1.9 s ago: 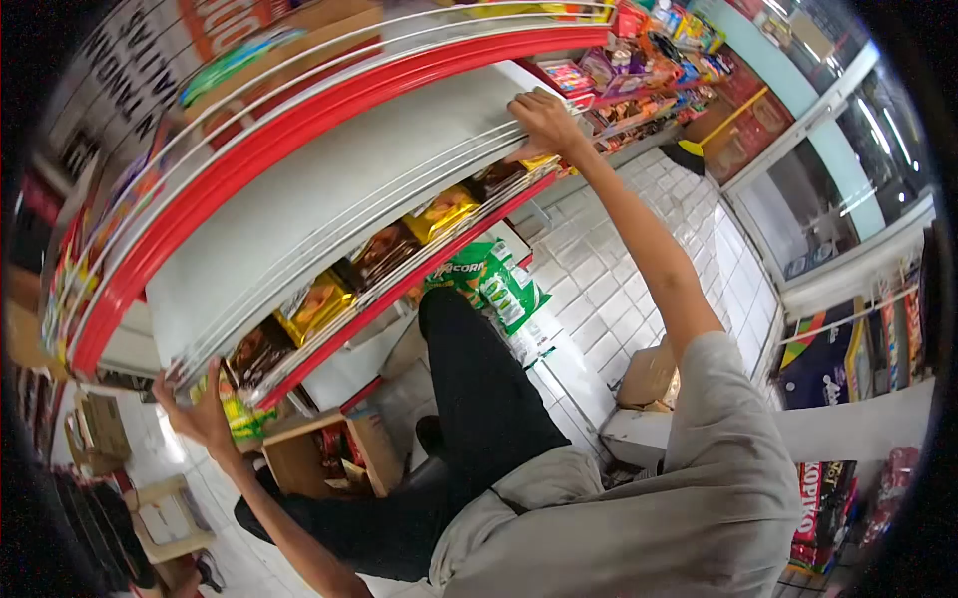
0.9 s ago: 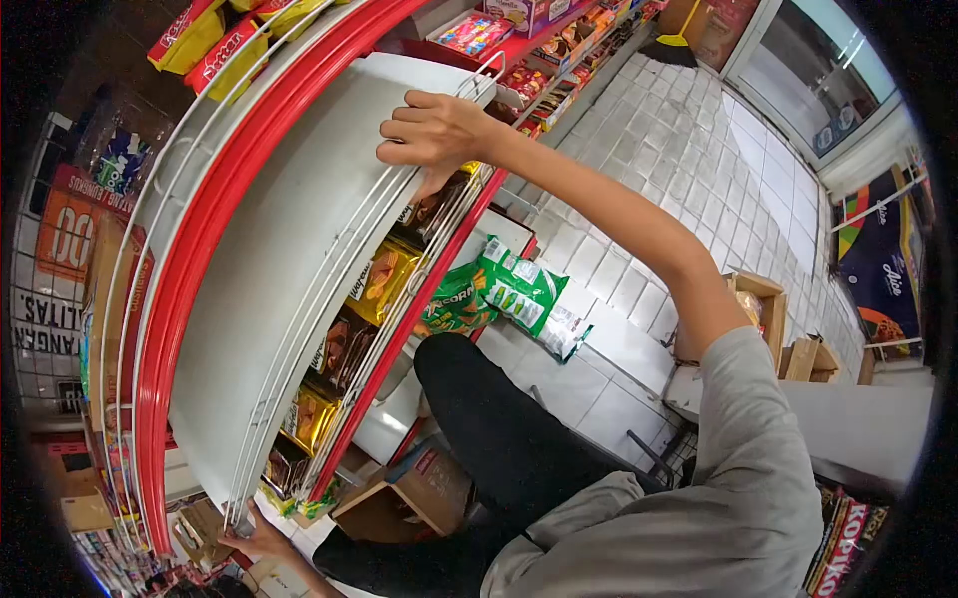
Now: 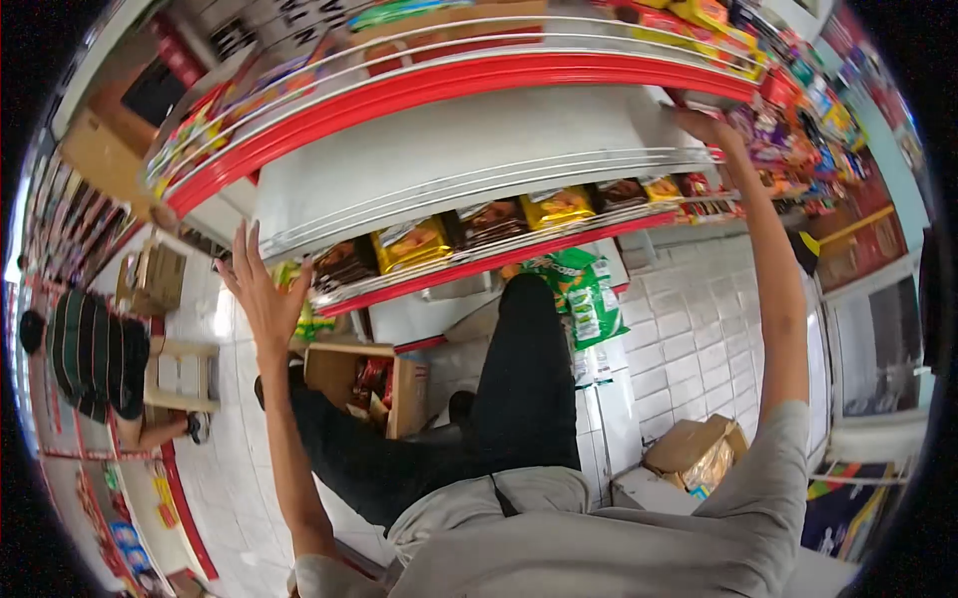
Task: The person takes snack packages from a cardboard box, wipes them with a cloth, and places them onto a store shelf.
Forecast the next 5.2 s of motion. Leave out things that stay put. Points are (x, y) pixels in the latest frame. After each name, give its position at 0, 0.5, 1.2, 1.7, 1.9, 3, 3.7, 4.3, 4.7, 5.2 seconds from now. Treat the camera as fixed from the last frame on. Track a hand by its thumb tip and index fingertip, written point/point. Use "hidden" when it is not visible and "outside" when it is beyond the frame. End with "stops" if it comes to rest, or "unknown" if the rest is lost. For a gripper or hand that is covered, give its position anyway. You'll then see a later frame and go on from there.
beige wiping cloth: hidden hidden hidden hidden hidden (396, 353) (422, 374) (395, 354) (384, 383) (379, 408)
red Twister snack pack: hidden (392, 385) (392, 385) (392, 385) (392, 385) (392, 385) (392, 385) (368, 388) (371, 416) (420, 491)
left hand: (296, 259)/(255, 226) (476, 442)/(471, 422) (443, 444)/(431, 424) (432, 439)/(423, 425) (434, 442)/(425, 428) (401, 427)/(368, 398) (359, 402)/(351, 398) (366, 406)/(352, 401) (362, 434)/(356, 416) (389, 530)/(362, 479)
right hand: (674, 115)/(673, 109) (514, 364)/(537, 329) (503, 331)/(499, 317) (508, 336)/(507, 325) (513, 336)/(512, 325) (416, 372)/(405, 358) (419, 360)/(407, 359) (407, 327)/(394, 334) (379, 422)/(384, 393) (387, 503)/(379, 455)

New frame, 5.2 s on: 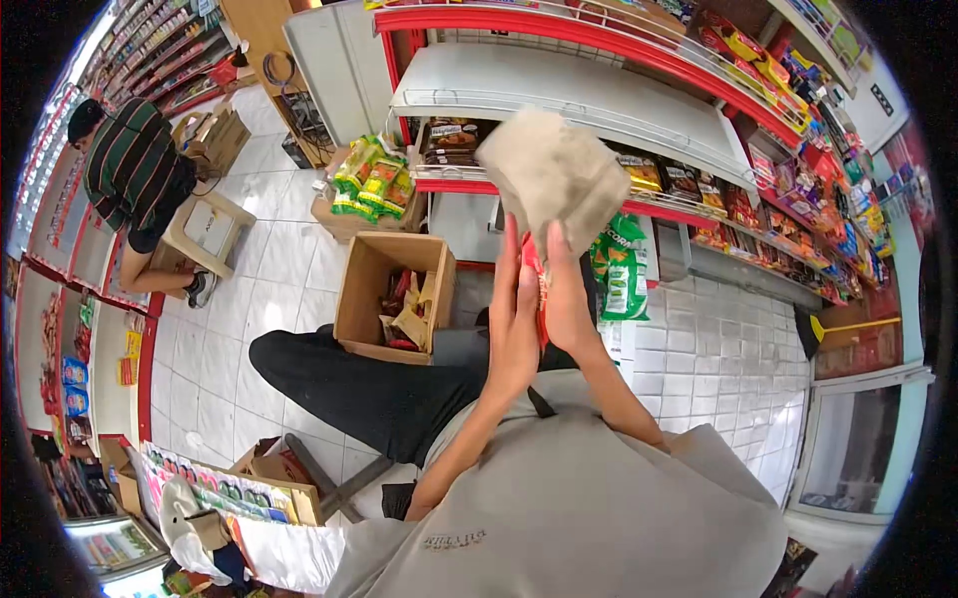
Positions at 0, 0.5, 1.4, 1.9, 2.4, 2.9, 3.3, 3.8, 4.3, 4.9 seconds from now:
beige wiping cloth: (554, 172) (585, 254) (581, 290) (607, 299) (597, 305) (589, 301) (533, 284) (570, 301) (570, 301) (588, 255)
red Twister snack pack: (533, 277) (553, 325) (523, 270) (536, 317) (553, 343) (533, 313) (507, 286) (548, 295) (535, 309) (545, 249)
left hand: (529, 265)/(512, 224) (561, 300)/(566, 284) (522, 293)/(540, 271) (537, 318)/(516, 284) (571, 358)/(560, 320) (524, 312)/(522, 295) (519, 310)/(518, 288) (530, 329)/(515, 299) (537, 329)/(513, 266) (553, 261)/(531, 222)
right hand: (517, 261)/(506, 237) (599, 261)/(590, 229) (546, 330)/(556, 295) (593, 296)/(583, 292) (578, 322)/(578, 319) (599, 345)/(594, 314) (531, 329)/(550, 284) (541, 346)/(541, 331) (573, 321)/(566, 307) (588, 252)/(583, 249)

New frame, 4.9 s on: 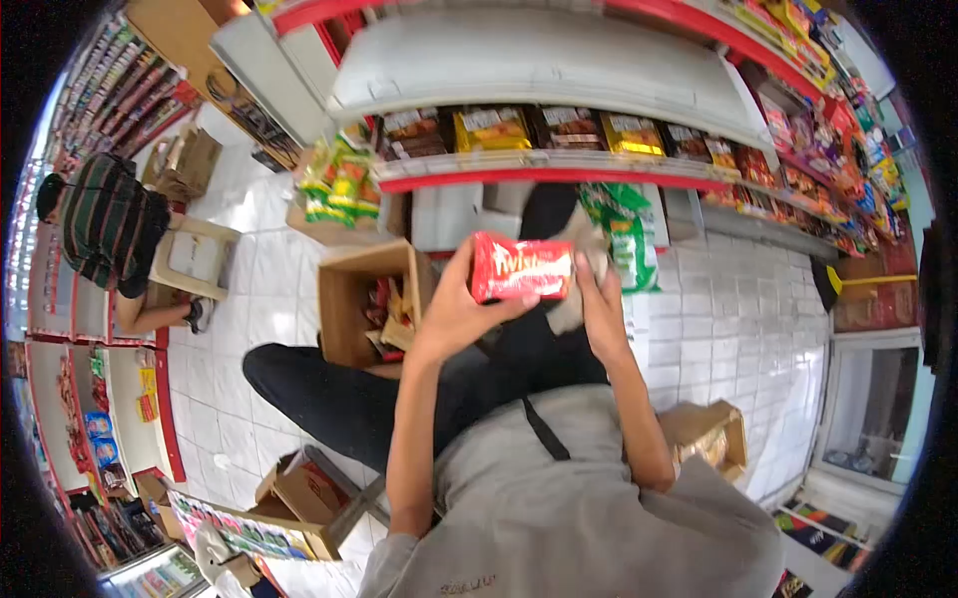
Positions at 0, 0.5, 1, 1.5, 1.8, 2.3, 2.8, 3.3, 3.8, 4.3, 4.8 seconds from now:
beige wiping cloth: (581, 262) (575, 288) (577, 276) (563, 297) (528, 292) (543, 288) (595, 300) (694, 345) (691, 368) (624, 499) (539, 514)
red Twister snack pack: (522, 269) (401, 43) (384, 74) stops
pale yellow Twister snack pack: hidden hidden hidden hidden hidden hidden (536, 292) (616, 407) (623, 458) (546, 425) (548, 387)
left hand: (530, 293)/(500, 240) (399, 50)/(373, 20) (334, 65)/(316, 43) (396, 323)/(384, 317) (400, 330)/(386, 314) (401, 320)/(393, 316) (502, 326)/(495, 315) (609, 416)/(602, 361) (633, 486)/(620, 425) (562, 478)/(556, 409) unknown
right hand: (579, 260)/(574, 252) (593, 274)/(585, 266) (599, 264)/(578, 261) (601, 284)/(573, 269) (557, 280)/(527, 270) (585, 278)/(553, 261) (583, 335)/(593, 282) (675, 368)/(694, 321) (672, 405)/(675, 381) (605, 542)/(593, 524) (562, 537)/(591, 490)

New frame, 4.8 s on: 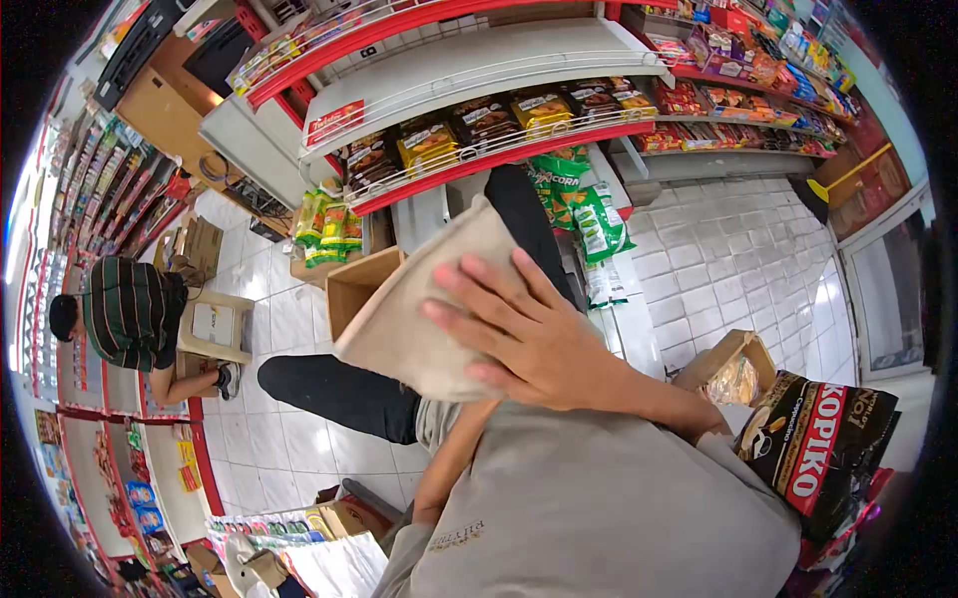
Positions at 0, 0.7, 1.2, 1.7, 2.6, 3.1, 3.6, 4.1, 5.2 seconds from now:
beige wiping cloth: (431, 306) (507, 215) (536, 123) (611, 123) (611, 122) (522, 188) hidden hidden (414, 268)
pale yellow Twister snack pack: (454, 253) (429, 198) (473, 128) (546, 133) (554, 104) (463, 108) (387, 78) (393, 95) (394, 99)
right hand: (481, 357)/(459, 268) (520, 221)/(522, 203) (560, 121)/(548, 107) (628, 138)/(601, 113) (559, 173)/(555, 152) (554, 182)/(541, 167) (576, 383)/(574, 397) (570, 381)/(566, 390) (388, 265)/(408, 283)

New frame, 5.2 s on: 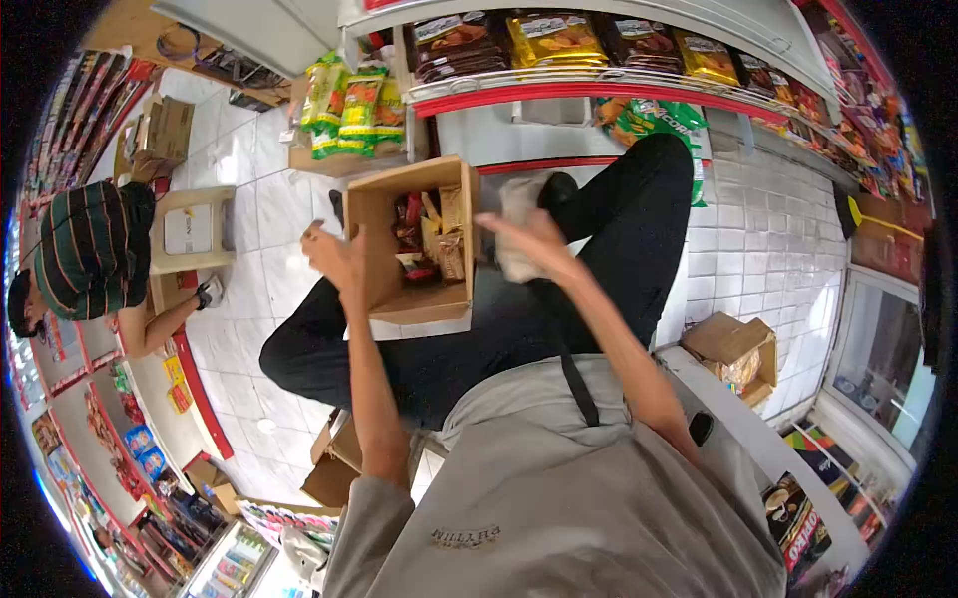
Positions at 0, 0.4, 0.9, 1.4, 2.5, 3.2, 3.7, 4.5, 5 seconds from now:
open cardboard box of snack packs: (412, 242) (398, 231) (733, 361) (807, 314) (689, 313) (698, 306) stops
beige wiping cloth: (519, 227) (619, 270) (801, 375) (773, 424) (653, 364) (739, 392) (757, 334) (706, 403) (652, 441)
tan Twister snack pack: (451, 257) (451, 257) (451, 257) (451, 257) (653, 317) (730, 329) (637, 219) (618, 176) (606, 152)
left hand: (340, 224)/(321, 224) (329, 235)/(328, 218) (818, 478)/(813, 265) (856, 258)/(868, 239) (666, 325)/(669, 318) (743, 341)/(735, 334) (729, 292)/(739, 260) (668, 410)/(672, 352) (613, 370)/(606, 314)
right hand: (486, 221)/(502, 239) (474, 234)/(479, 236) (784, 436)/(762, 436) (793, 401)/(789, 403) (685, 365)/(673, 357) (748, 403)/(737, 391) (682, 394)/(734, 331) (701, 411)/(754, 393) (629, 465)/(660, 438)

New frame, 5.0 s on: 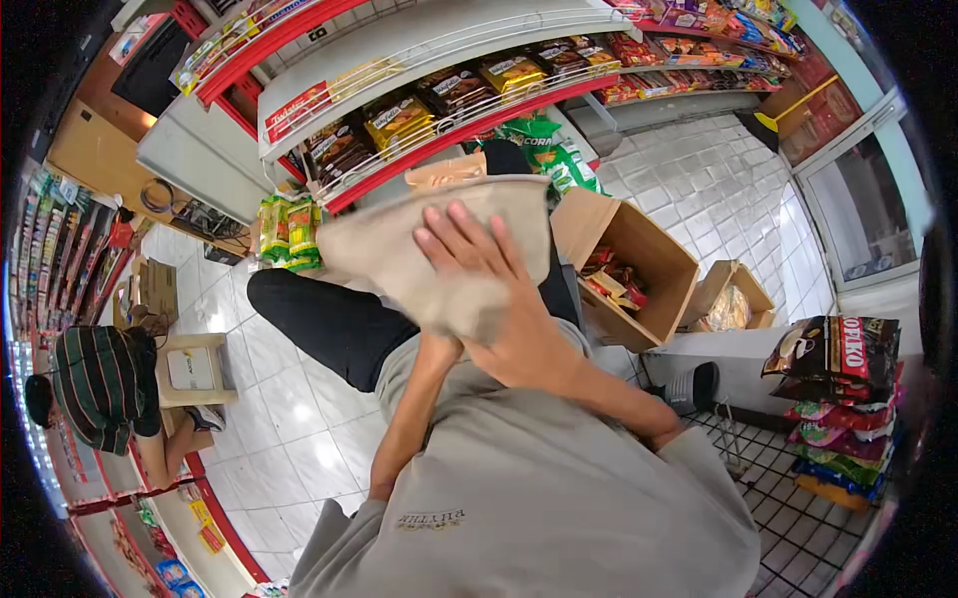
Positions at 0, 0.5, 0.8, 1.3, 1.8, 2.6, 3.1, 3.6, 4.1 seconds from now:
beige wiping cloth: (442, 254) (454, 284) (458, 284) (552, 256) (518, 253) (475, 243) (493, 252) stops
red Twister snack pack: (298, 111) (298, 111) (298, 111) (298, 111) (298, 111) (298, 109) (285, 72) (289, 74) (295, 80)
tan Twister snack pack: (446, 172) (434, 192) (426, 200) (478, 235) (450, 238) (456, 270) (475, 255) (470, 250) (474, 243)
left hand: (472, 284)/(440, 243) (473, 283)/(448, 244) (450, 274)/(433, 237) (455, 252)/(443, 221) (466, 258)/(448, 236) (293, 107)/(293, 97) (287, 73)/(291, 62) (291, 75)/(301, 64) (302, 80)/(303, 67)
right hand: (467, 307)/(427, 236) (481, 322)/(475, 239) (473, 306)/(476, 243) (532, 250)/(540, 212) (489, 282)/(507, 235) (462, 245)/(452, 266) (483, 245)/(468, 268) (480, 245)/(462, 266) (486, 239)/(466, 256)

